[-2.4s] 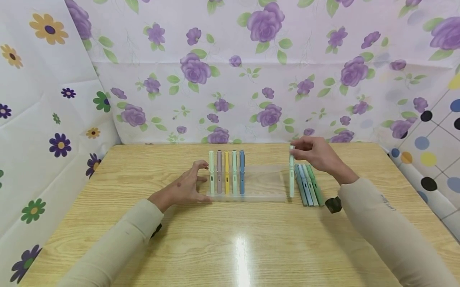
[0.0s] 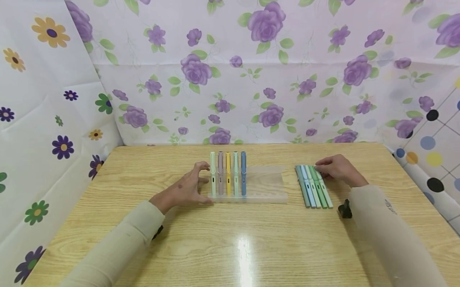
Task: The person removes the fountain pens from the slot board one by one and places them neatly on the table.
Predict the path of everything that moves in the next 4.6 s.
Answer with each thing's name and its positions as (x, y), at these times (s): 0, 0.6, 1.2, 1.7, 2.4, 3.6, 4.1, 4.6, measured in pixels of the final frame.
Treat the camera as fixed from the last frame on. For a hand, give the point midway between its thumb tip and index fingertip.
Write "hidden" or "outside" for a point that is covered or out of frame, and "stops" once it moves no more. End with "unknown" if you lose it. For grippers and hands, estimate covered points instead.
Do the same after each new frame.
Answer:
dark blue fountain pen: (244, 174) (244, 174) (244, 174) (244, 174) (244, 174) (247, 170) (261, 169) (282, 169)
right hand: (310, 165) (313, 159) (286, 151) (270, 149) (251, 153) (246, 151) (258, 148) (274, 146)

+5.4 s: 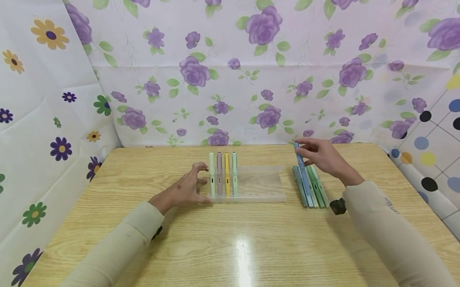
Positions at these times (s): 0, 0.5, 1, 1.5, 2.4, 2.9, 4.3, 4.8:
dark blue fountain pen: (303, 170) (312, 172) (322, 175) (326, 182) (326, 186) (323, 182) stops
right hand: (291, 145) (301, 148) (311, 152) (315, 160) (313, 167) (315, 161) (269, 152) (255, 153)

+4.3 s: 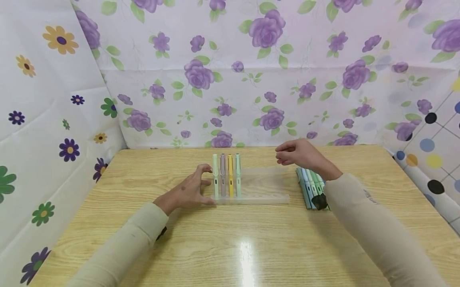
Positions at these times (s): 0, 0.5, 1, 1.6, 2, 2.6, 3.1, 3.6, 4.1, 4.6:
mint green fountain pen: (238, 175) (238, 175) (238, 175) (238, 175) (239, 176) (246, 172) (257, 172) (272, 171) (297, 169) (317, 171)
right hand: (272, 153) (258, 154) (246, 155) (236, 155) (235, 159) (245, 153) (254, 152) (269, 151) (291, 145) (307, 147)

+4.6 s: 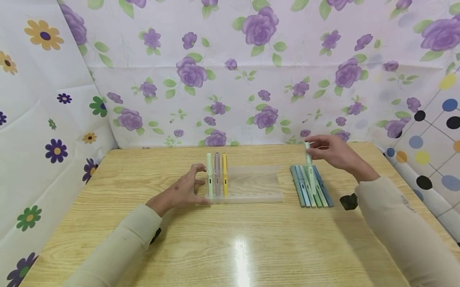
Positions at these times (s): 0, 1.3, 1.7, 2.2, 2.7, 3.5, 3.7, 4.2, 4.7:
mint green fountain pen: (310, 169) (329, 181) (329, 185) stops
right hand: (301, 145) (317, 161) (316, 168) (314, 168) (316, 163) (289, 151) (283, 151) (268, 150) (253, 151)

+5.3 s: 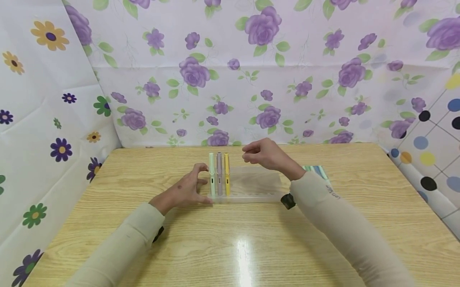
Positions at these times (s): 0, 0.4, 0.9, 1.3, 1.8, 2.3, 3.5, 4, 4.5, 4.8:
yellow fountain pen: (227, 175) (227, 175) (227, 175) (228, 175) (233, 173) (247, 171) (282, 171) (298, 172) (318, 171) (328, 171)
right hand: (240, 153) (232, 155) (225, 156) (225, 158) (231, 155) (245, 153) (281, 149) (296, 149) (315, 147) (326, 144)

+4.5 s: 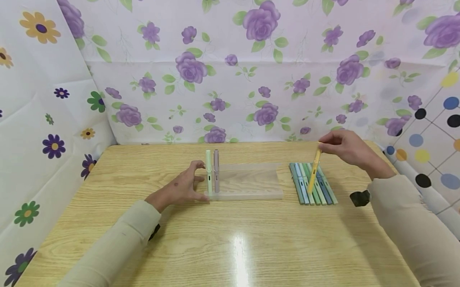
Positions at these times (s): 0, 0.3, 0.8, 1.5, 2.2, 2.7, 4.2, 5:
yellow fountain pen: (315, 169) (325, 169) (339, 174) (336, 185) (333, 184) (332, 184) (329, 178) hidden
right hand: (313, 144) (323, 142) (324, 149) (319, 162) (317, 163) (317, 164) (284, 146) (259, 147)

